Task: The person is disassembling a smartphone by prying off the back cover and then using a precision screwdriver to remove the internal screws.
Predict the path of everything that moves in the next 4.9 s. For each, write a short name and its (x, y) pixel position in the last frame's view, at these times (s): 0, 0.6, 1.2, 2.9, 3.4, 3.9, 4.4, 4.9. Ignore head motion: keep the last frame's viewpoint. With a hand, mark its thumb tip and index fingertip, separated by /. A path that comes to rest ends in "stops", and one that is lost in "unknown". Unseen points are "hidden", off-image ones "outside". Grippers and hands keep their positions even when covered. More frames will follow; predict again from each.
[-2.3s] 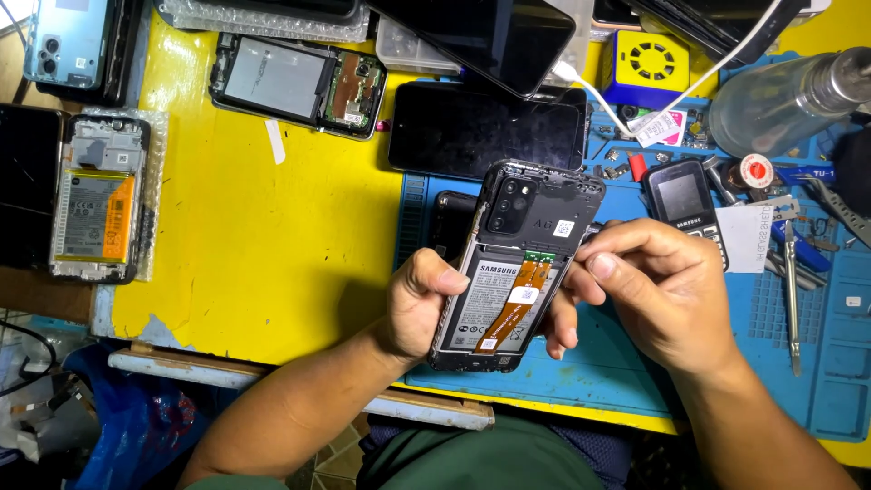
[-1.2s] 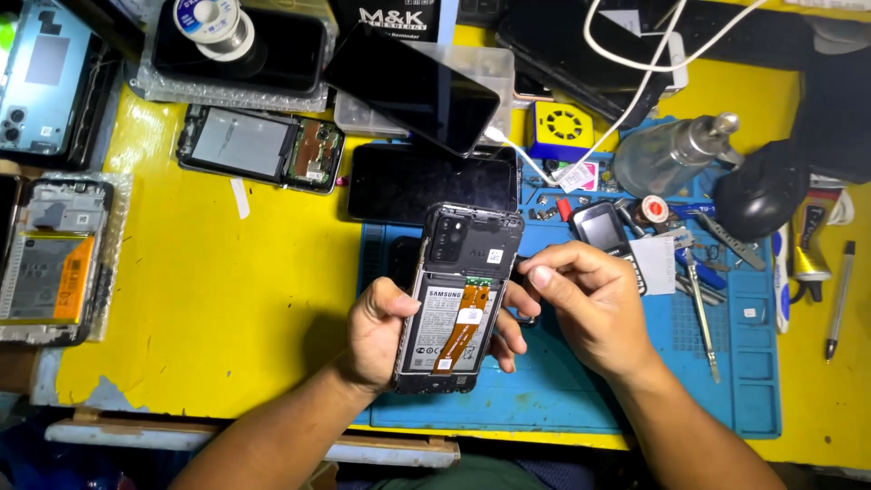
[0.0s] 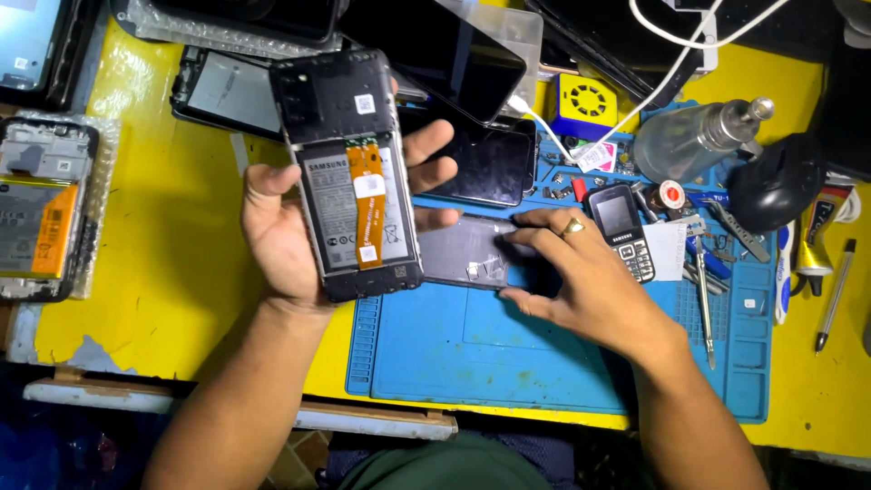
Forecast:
opened Samsung smartphone with exposed battery: (347, 174) (442, 231) (689, 309) (501, 319) (489, 314) (493, 305) (489, 309) (496, 315)
black phone back cover: (476, 255) (528, 237) (470, 236) hidden (404, 280) stops
left hand: (294, 168)/(392, 97) (404, 236)/(514, 206) (413, 266)/(413, 258) unknown
right hand: (503, 299)/(508, 240) (485, 332)/(480, 273) (664, 388)/(667, 356) (508, 422)/(529, 344) (494, 408)/(519, 339) (509, 392)/(517, 328) (516, 383)/(520, 341) (522, 383)/(526, 343)

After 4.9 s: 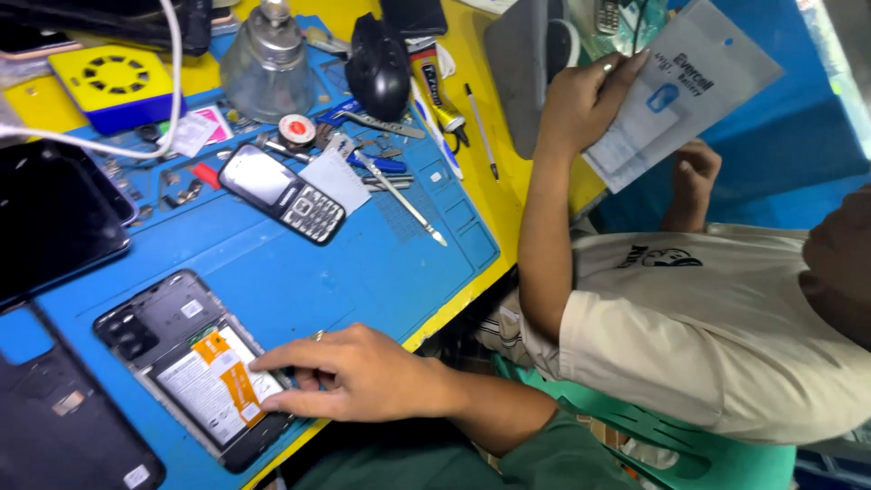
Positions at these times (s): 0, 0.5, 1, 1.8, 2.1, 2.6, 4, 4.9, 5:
opened Samsung smartphone with exposed battery: (199, 370) (193, 372) (193, 372) (193, 372) (193, 372) (191, 373) (190, 421) (162, 439) (162, 439)
precision screwdriver: (295, 135) (295, 135) (295, 135) (329, 112) (404, 170) (316, 425) (240, 378) (200, 406) (200, 390)
left hand: (554, 102)/(548, 114) outside outside outside (81, 379)/(47, 358) (111, 365)/(114, 300) (162, 373)/(134, 404) outside outside
right hand: (276, 409)/(256, 367) (323, 276)/(317, 267) (323, 165)/(320, 158) (329, 112)/(332, 107) (387, 192)/(390, 192) (282, 426)/(306, 398) (263, 379)/(224, 344) (236, 424)/(188, 408) (241, 388)/(167, 388)

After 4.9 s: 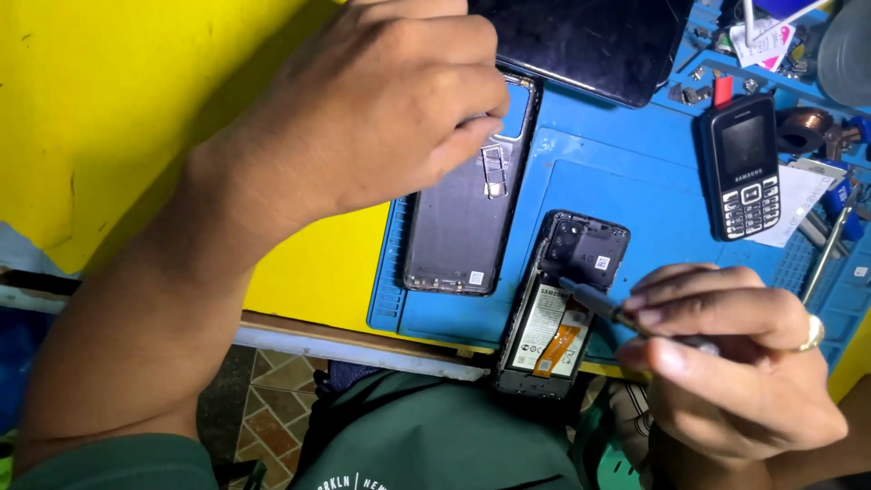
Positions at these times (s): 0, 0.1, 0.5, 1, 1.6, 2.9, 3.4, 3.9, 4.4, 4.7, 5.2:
precision screwdriver: (626, 317) (636, 305) (631, 324) (648, 319) (679, 333) (726, 337) (742, 326) (731, 342) (734, 330) (725, 335) (722, 329)
left hand: (495, 110)/(462, 126) (501, 123)/(468, 131) (534, 225)/(513, 248) (531, 234)/(509, 263) (535, 234)/(512, 266) (538, 229)/(500, 274) (561, 209)/(525, 200) (589, 209)/(540, 203) (583, 170)/(522, 177) (583, 157)/(526, 169) (576, 147)/(527, 155)
right hand: (617, 351)/(662, 329) (632, 323)/(690, 306) (611, 368)/(649, 341) (621, 338)/(696, 330) (670, 335)/(789, 329) (669, 337)/(818, 344) (695, 374)/(831, 342) (683, 380)/(786, 346) (691, 377)/(805, 350) (691, 364)/(778, 356) (687, 367)/(792, 354)

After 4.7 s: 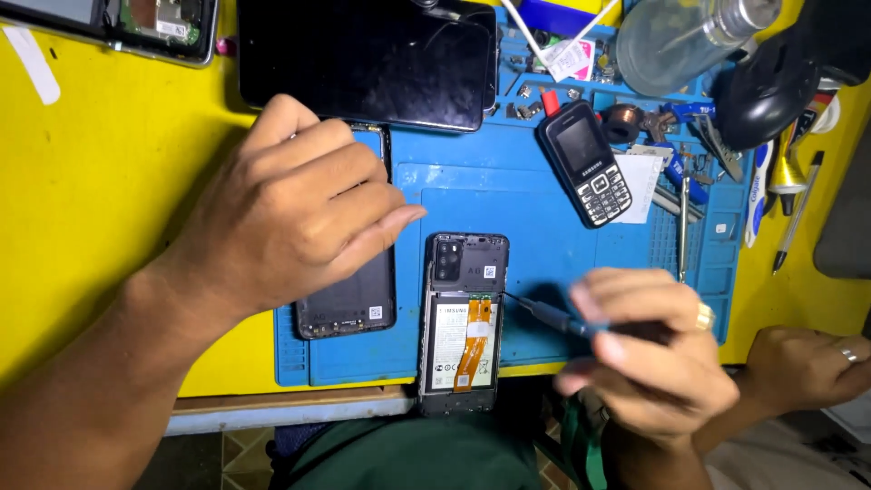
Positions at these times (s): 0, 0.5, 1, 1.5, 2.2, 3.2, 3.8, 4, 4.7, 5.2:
precision screwdriver: (572, 323) (574, 319) (580, 319) (579, 310) (591, 287) (568, 293) (574, 292) (571, 290) (574, 296) (569, 307)
left hand: (424, 191)/(369, 212) (415, 183)/(366, 200) (412, 179)/(364, 202) (413, 178)/(367, 202) (413, 180)/(366, 206) (415, 182)/(365, 204) (416, 194)/(365, 211) (420, 275)/(397, 299) (424, 294)/(386, 327) (469, 288)/(436, 303)
right hand: (565, 353)/(610, 332) (567, 356)/(622, 327) (574, 338)/(632, 328) (588, 324)/(656, 300) (618, 289)/(688, 259) (551, 309)/(613, 299) (538, 295)/(633, 293) (572, 294)/(627, 288) (604, 304)/(646, 294) (587, 328)/(628, 319)

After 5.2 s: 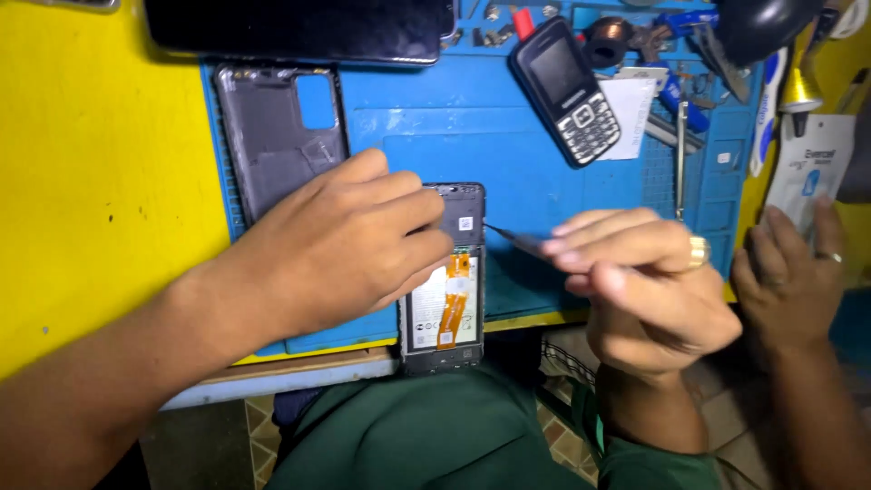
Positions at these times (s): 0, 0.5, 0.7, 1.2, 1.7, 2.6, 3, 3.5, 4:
opened Samsung smartphone with exposed battery: (444, 278) (438, 303) (436, 296) (442, 279) stops
precision screwdriver: (547, 252) (623, 312) (664, 329) (621, 226) (541, 237) (566, 111) (558, 123) (480, 132) (461, 149)
left hand: (444, 242)/(409, 260) (456, 240)/(456, 246) (453, 240)/(451, 243) (483, 177)/(444, 167) (303, 181)/(311, 187) (427, 193)/(401, 185) (376, 152)/(361, 166) (388, 193)/(371, 207) (384, 186)/(369, 211)
right hand: (571, 275)/(606, 259) (645, 343)/(573, 321) (697, 380)/(611, 353) (591, 231)/(701, 189) (524, 248)/(616, 194) (543, 130)/(622, 3) (539, 147)/(608, 32) (472, 158)/(524, 49) (457, 175)/(500, 72)

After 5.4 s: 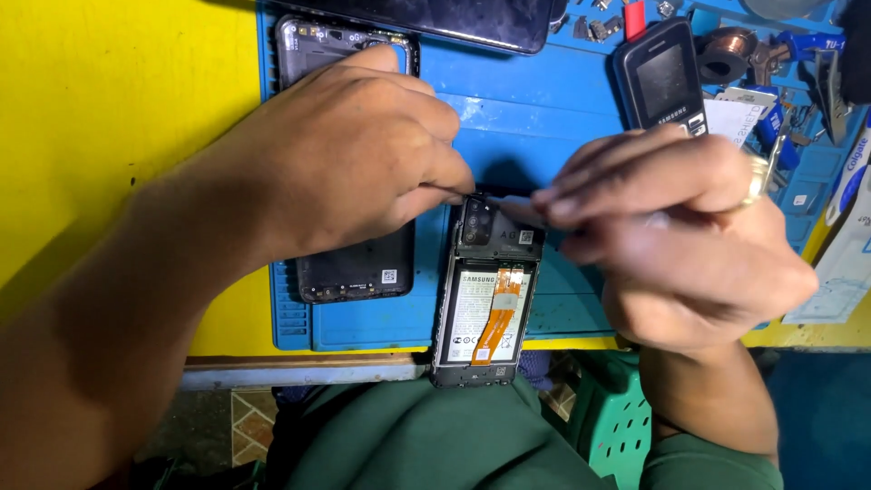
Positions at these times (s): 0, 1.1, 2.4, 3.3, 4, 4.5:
opened Samsung smartphone with exposed battery: (489, 291) (485, 298) (478, 303) (459, 315) (471, 312) (469, 302)
precision screwdriver: (565, 220) (541, 223) (532, 274) (528, 267) (544, 301) (542, 269)
left hand: (451, 191)/(424, 210) (451, 201)/(449, 204) (450, 198)/(451, 206) (369, 210)/(361, 230) (446, 212)/(430, 226) (442, 211)/(447, 220)
right hand: (570, 240)/(605, 217) (527, 260)/(585, 215) (533, 284)/(569, 287) (527, 279)/(592, 275) (543, 311)/(519, 305) (530, 311)/(568, 297)

